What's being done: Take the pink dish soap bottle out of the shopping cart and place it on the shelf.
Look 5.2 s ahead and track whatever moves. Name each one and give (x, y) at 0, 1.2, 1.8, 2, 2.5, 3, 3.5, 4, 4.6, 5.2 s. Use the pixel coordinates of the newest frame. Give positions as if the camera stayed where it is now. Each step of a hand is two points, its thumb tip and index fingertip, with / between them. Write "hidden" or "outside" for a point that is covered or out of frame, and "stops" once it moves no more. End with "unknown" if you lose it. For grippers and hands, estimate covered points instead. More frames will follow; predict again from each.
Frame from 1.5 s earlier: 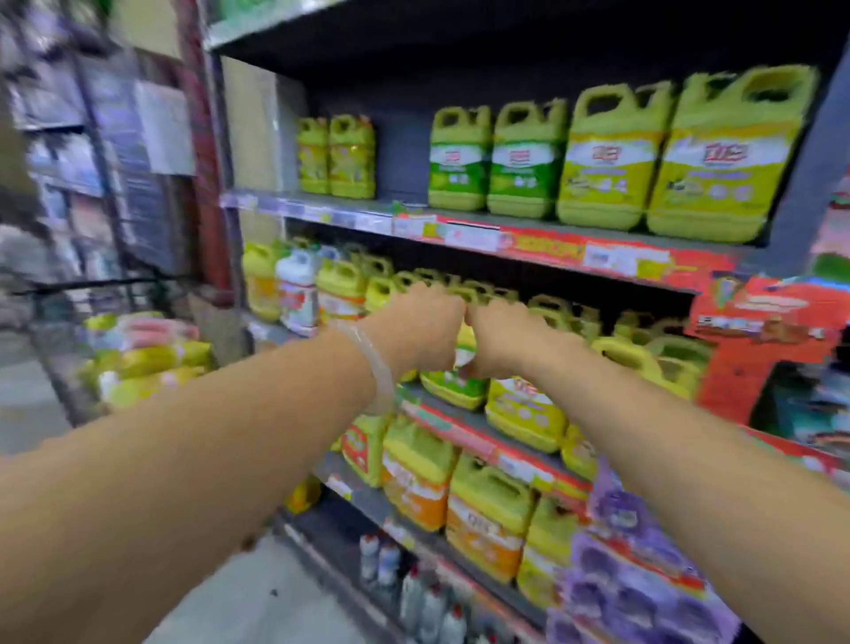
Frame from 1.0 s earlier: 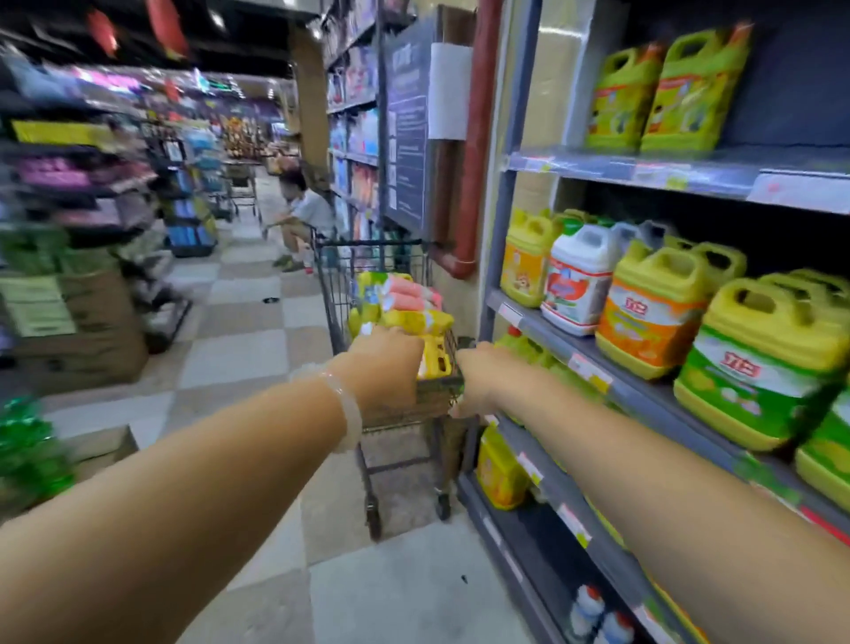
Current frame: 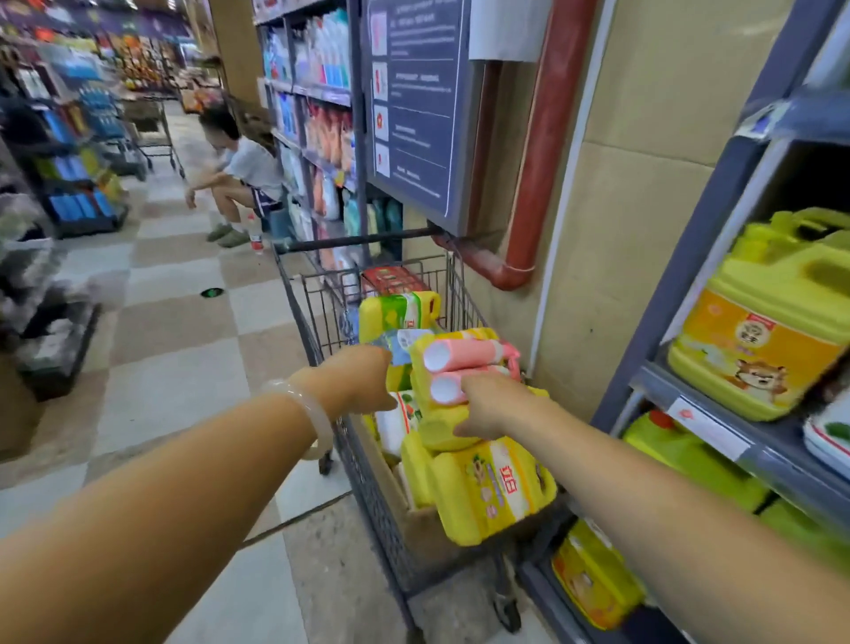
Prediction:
pink pomegranate dish soap bottle: (465, 353) (468, 341) (449, 317) (448, 316) (484, 301) outside hidden hidden hidden hidden
pink pomegranate dish soap bottle: (462, 385) (461, 387) (477, 392) (479, 393) (538, 327) outside hidden hidden hidden hidden
left hand: (398, 398)/(387, 372) (463, 340)/(466, 352) (438, 332)/(451, 328) (438, 331)/(451, 326) (468, 325)/(487, 317) outside unknown
right hand: (448, 429)/(464, 396) (457, 328)/(467, 333) (443, 349)/(485, 382) (450, 358)/(487, 381) (492, 330)/(532, 335) outside unknown

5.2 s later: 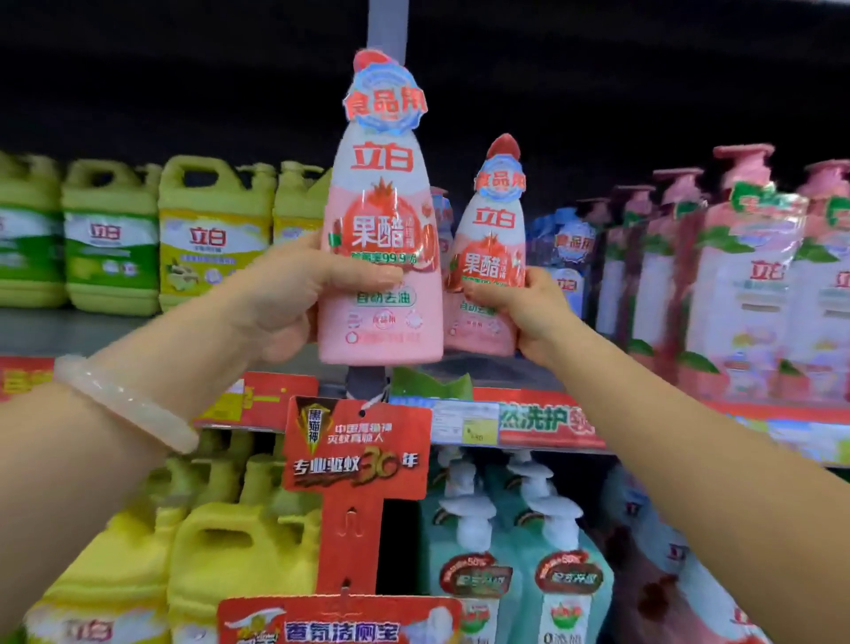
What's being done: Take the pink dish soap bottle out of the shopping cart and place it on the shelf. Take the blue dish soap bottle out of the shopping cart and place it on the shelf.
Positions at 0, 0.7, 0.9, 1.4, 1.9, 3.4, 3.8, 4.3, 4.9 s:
pink pomegranate dish soap bottle: (381, 223) (389, 238) (387, 236) (470, 246) (471, 278) (446, 271) (446, 271) hidden hidden
pink pomegranate dish soap bottle: (487, 255) (428, 273) (429, 273) (429, 253) (429, 227) hidden hidden hidden hidden
left hand: (407, 303)/(406, 262) (402, 304)/(402, 277) (402, 304)/(401, 277) (483, 311)/(477, 280) (482, 323)/(474, 285) (393, 338)/(361, 229) outside unknown
right hand: (458, 299)/(478, 281) (400, 307)/(413, 298) (400, 311)/(418, 311) (531, 227)/(477, 265) (479, 307)/(474, 281) (438, 285)/(441, 250) outside unknown

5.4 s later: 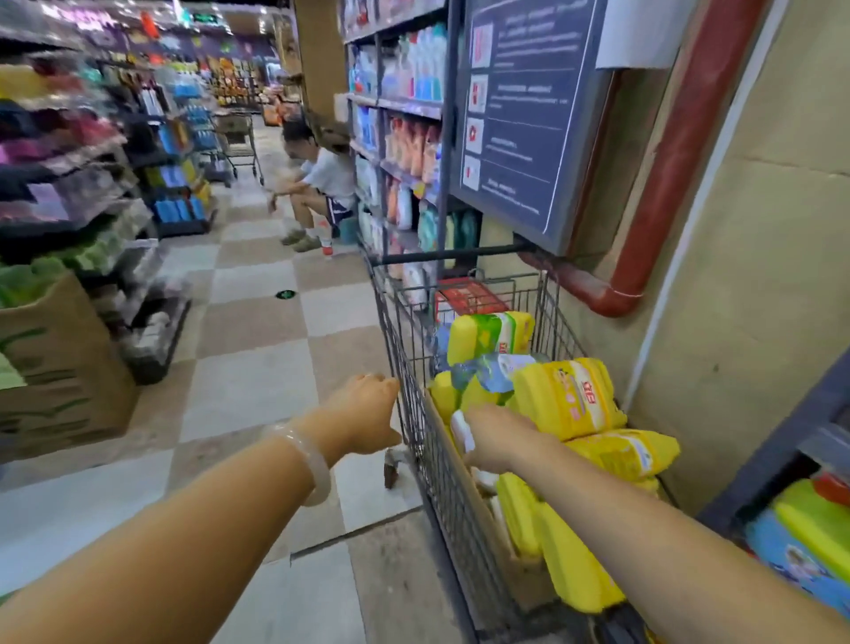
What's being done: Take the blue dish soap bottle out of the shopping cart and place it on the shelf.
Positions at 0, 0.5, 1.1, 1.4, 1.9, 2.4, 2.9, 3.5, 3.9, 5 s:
clear blue dish soap bottle: (502, 372) (502, 372) (514, 380) (517, 384) (516, 294) (490, 310) (497, 310) (538, 309) (651, 392) hidden
clear blue dish soap bottle: hidden hidden (498, 339) (498, 339) (477, 355) (495, 354) (485, 348) (550, 291) (702, 413) hidden
left hand: (404, 431)/(397, 382) (436, 343)/(435, 325) (508, 354)/(493, 351) (517, 367)/(518, 375) (501, 288)/(510, 293) (475, 302)/(485, 302) (485, 300)/(494, 304) (511, 296)/(541, 305) (592, 380)/(663, 399) unknown
right hand: (465, 456)/(471, 433) (478, 362)/(496, 351) (520, 357)/(534, 358) (535, 349)/(539, 355) (464, 352)/(490, 361) (460, 363)/(501, 358) (479, 342)/(494, 356) (491, 306)/(550, 324) (640, 439)/(687, 433) unknown

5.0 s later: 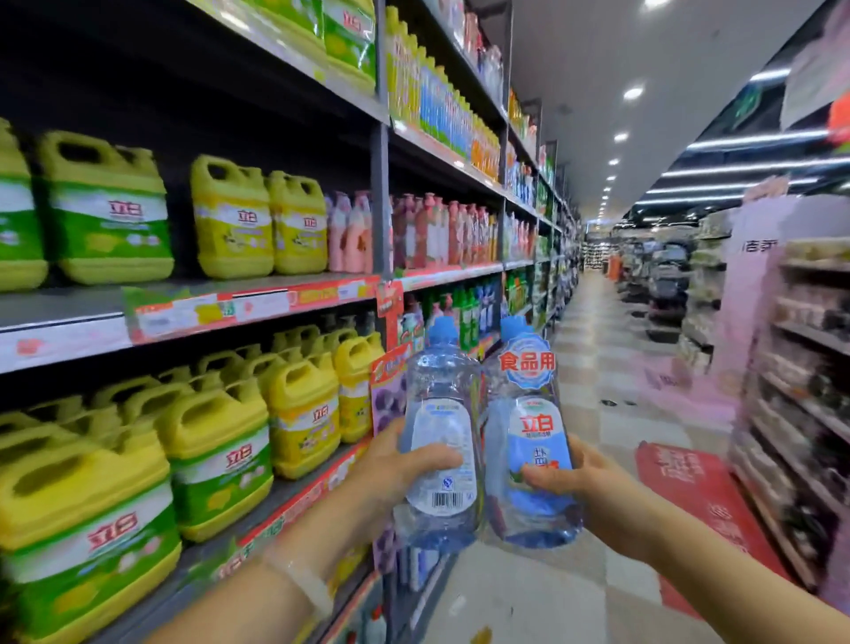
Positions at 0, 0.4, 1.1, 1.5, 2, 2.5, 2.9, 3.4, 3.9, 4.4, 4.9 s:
clear blue dish soap bottle: (440, 441) (478, 323) (431, 240) (427, 240) (424, 240) (422, 236) (413, 229) (405, 240) (416, 238) (397, 234) (390, 235)
clear blue dish soap bottle: (530, 436) (527, 316) (461, 235) (408, 233) (392, 240) (392, 240) (406, 236) stops
left hand: (459, 467)/(458, 431) (495, 331)/(485, 320) (441, 247)/(435, 244) (426, 245)/(424, 241) (422, 244)/(416, 239) (420, 239)/(417, 235) (416, 234)/(401, 228) (408, 246)/(394, 241) (408, 244)/(402, 244) (396, 263)/(383, 231) (388, 263)/(373, 231)
right hand: (529, 512)/(503, 464) (518, 341)/(512, 330) (457, 245)/(451, 242) (406, 246)/(402, 244) (394, 254)/(391, 247) (392, 255)/(392, 254) (411, 239)/(412, 246) (412, 255)/(405, 254) (414, 255)/(408, 257) (396, 257)/(396, 254) (390, 254)/(395, 239)

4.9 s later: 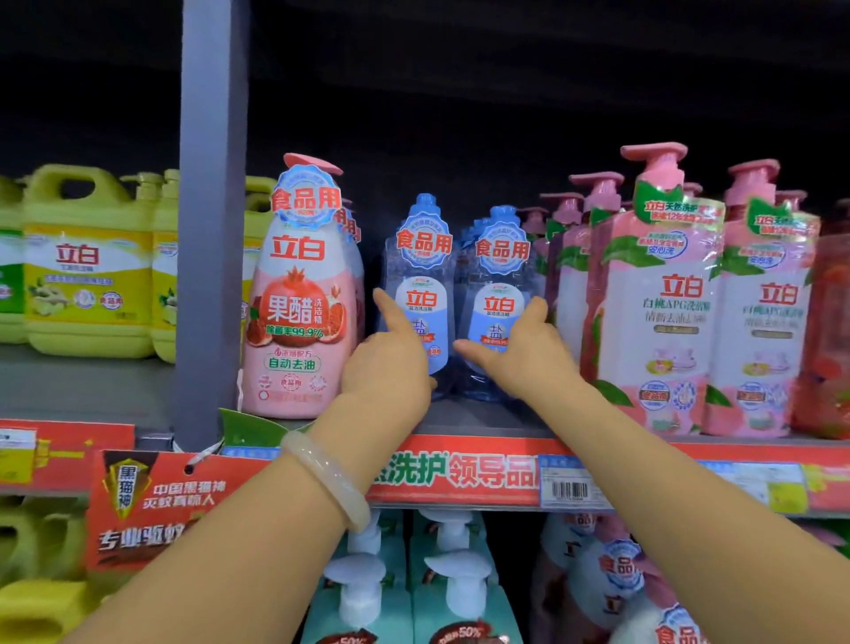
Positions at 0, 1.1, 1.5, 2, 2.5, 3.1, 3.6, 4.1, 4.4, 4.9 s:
clear blue dish soap bottle: (421, 295) (421, 292) (420, 290) (436, 308) hidden hidden hidden hidden hidden hidden
clear blue dish soap bottle: (499, 303) (504, 303) (499, 304) (535, 317) hidden hidden hidden hidden hidden hidden
left hand: (433, 374)/(375, 281) (418, 369)/(374, 300) (423, 366)/(373, 297) (257, 476)/(163, 400) unknown
right hand: (455, 348)/(526, 308) (466, 348)/(539, 310) (484, 382)/(528, 352) (290, 440)/(306, 394) unknown

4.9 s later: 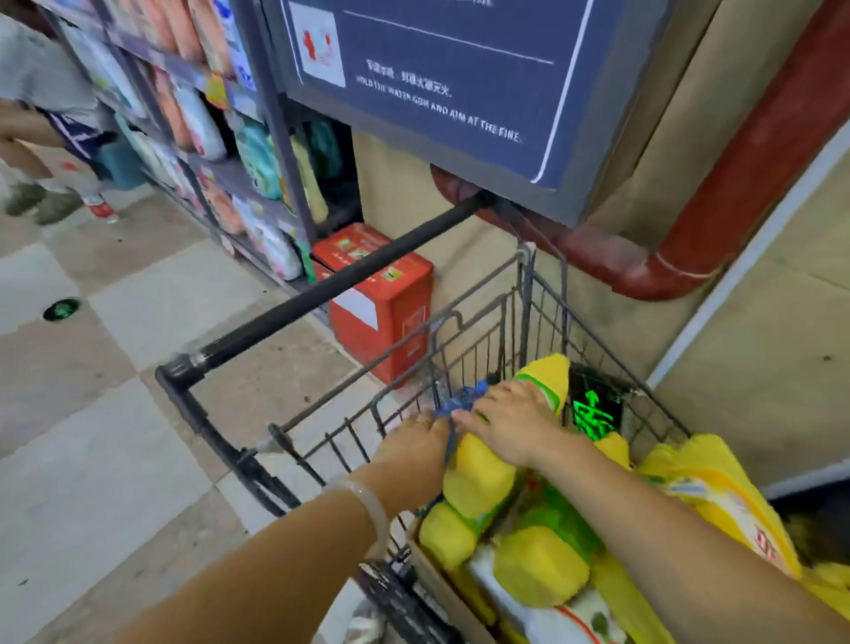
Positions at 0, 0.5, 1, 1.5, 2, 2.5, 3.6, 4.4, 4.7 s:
clear blue dish soap bottle: (456, 409) (464, 416) (525, 372) (556, 399) (548, 397) (560, 403) hidden hidden hidden
clear blue dish soap bottle: hidden hidden (412, 463) (467, 428) (469, 433) (478, 449) hidden hidden hidden
yellow bottle with green label: (507, 436) (536, 446) (557, 451) (557, 451) (557, 451) (557, 451) (557, 451) hidden hidden
left hand: (439, 455)/(441, 410) (446, 446)/(443, 409) (521, 383)/(539, 379) (458, 463)/(445, 446) (447, 462)/(441, 432) (487, 464)/(464, 449) unknown
right hand: (453, 411)/(469, 410) (523, 422)/(529, 424) (519, 358)/(507, 366) (545, 381)/(543, 381) (535, 390)/(539, 387) (547, 388)/(544, 387) unknown

